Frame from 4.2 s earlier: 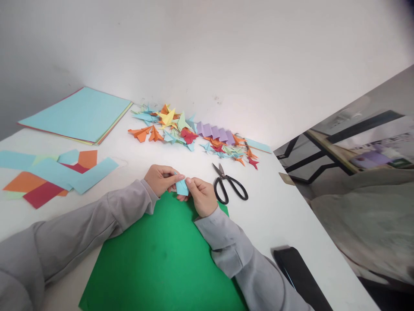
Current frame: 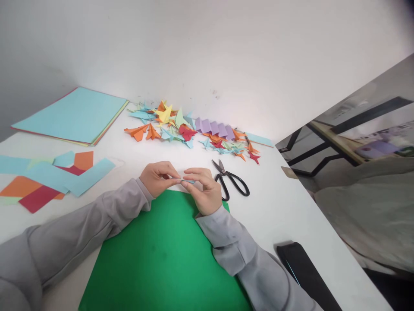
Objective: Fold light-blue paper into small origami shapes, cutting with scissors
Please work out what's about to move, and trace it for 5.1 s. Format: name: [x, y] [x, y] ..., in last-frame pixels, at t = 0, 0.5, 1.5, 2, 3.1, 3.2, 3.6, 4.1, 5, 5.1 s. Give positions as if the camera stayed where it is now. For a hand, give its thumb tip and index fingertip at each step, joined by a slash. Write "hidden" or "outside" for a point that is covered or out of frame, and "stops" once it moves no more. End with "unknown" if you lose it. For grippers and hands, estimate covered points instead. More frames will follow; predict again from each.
left hand: [182, 180]/[181, 180] [183, 181]/[181, 180] [181, 175]/[173, 176] [184, 183]/[179, 175] [184, 191]/[180, 183] [184, 195]/[180, 190] [187, 197]/[181, 193] stops
right hand: [183, 181]/[184, 180] [183, 182]/[182, 183] [179, 185]/[187, 168] [182, 181]/[188, 171] [184, 180]/[190, 168] [183, 181]/[189, 169] [177, 189]/[186, 182] [189, 173]/[186, 183] [183, 178]/[186, 185] [184, 177]/[187, 185]

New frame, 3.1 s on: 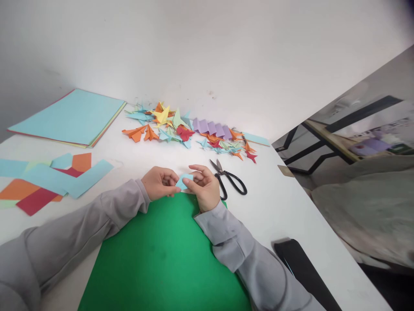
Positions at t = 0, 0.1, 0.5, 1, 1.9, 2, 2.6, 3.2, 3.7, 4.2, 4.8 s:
left hand: [182, 191]/[179, 183] [182, 195]/[178, 190] [185, 196]/[179, 193] [185, 192]/[179, 190] [186, 194]/[179, 189] [186, 195]/[180, 190] [183, 173]/[176, 177] [183, 178]/[178, 174] [182, 177]/[181, 174] [180, 176]/[182, 172] [184, 179]/[181, 174]
right hand: [183, 180]/[189, 168] [181, 181]/[188, 169] [175, 189]/[184, 182] [188, 173]/[185, 183] [181, 178]/[185, 185] [183, 177]/[186, 185] [180, 179]/[182, 174] [182, 180]/[183, 175] [184, 179]/[183, 173] [186, 178]/[184, 174] [187, 176]/[183, 174]

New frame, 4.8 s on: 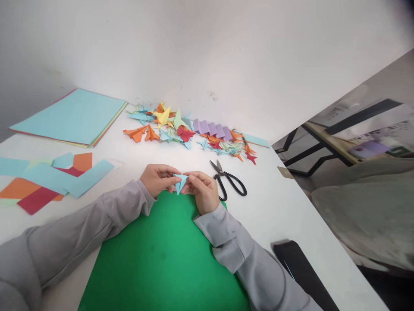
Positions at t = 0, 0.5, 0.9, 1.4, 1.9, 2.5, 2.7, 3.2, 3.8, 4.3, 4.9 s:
small light-blue folded origami paper: [180, 182] [179, 184] [179, 187] [180, 187] [180, 185] [182, 190] [181, 189] [182, 192] [181, 194] [180, 194] [182, 184]
left hand: [185, 180]/[181, 175] [184, 179]/[181, 177] [182, 179]/[179, 183] [185, 185]/[180, 185] [182, 184]/[180, 183] [185, 179]/[178, 188] [184, 177]/[177, 189] [185, 185]/[179, 189] [184, 186]/[178, 190] [183, 187]/[177, 190] [185, 189]/[182, 179]
right hand: [187, 176]/[184, 175] [183, 178]/[183, 178] [182, 178]/[183, 179] [185, 176]/[183, 181] [184, 176]/[183, 181] [183, 178]/[183, 183] [181, 179]/[182, 183] [183, 179]/[183, 186] [183, 179]/[184, 190] [182, 178]/[185, 192] [186, 174]/[187, 187]

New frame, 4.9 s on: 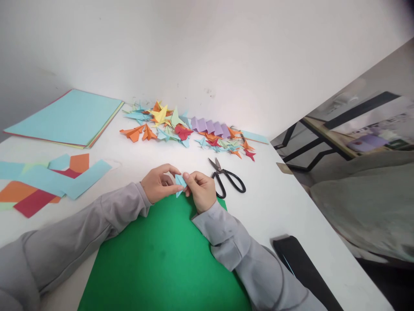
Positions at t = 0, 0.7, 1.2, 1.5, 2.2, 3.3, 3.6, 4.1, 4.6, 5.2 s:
left hand: [183, 188]/[180, 178] [179, 171]/[175, 170] [182, 184]/[178, 173] [183, 181]/[174, 177] [176, 178]/[180, 173] [178, 175]/[178, 170] [178, 177]/[179, 170] [179, 179]/[180, 170] [178, 175]/[181, 172] [177, 181]/[181, 176]
right hand: [184, 173]/[185, 186] [175, 182]/[179, 177] [181, 176]/[181, 171] [183, 175]/[180, 172] [182, 179]/[182, 174] [186, 176]/[184, 167] [180, 179]/[182, 171] [184, 177]/[184, 171] [186, 173]/[181, 180] [187, 178]/[186, 177]

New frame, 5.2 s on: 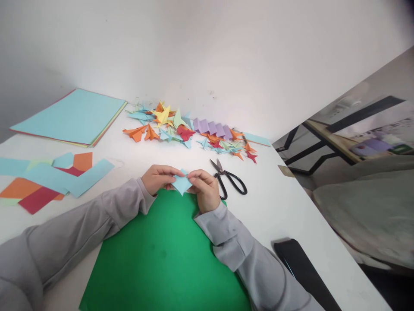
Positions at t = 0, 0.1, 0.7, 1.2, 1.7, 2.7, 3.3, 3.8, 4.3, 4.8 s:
left hand: [179, 181]/[183, 176] [180, 181]/[184, 175] [182, 183]/[183, 174] [181, 174]/[178, 173] [183, 177]/[182, 172] [178, 177]/[181, 170] [182, 180]/[184, 166] [182, 180]/[182, 176] stops

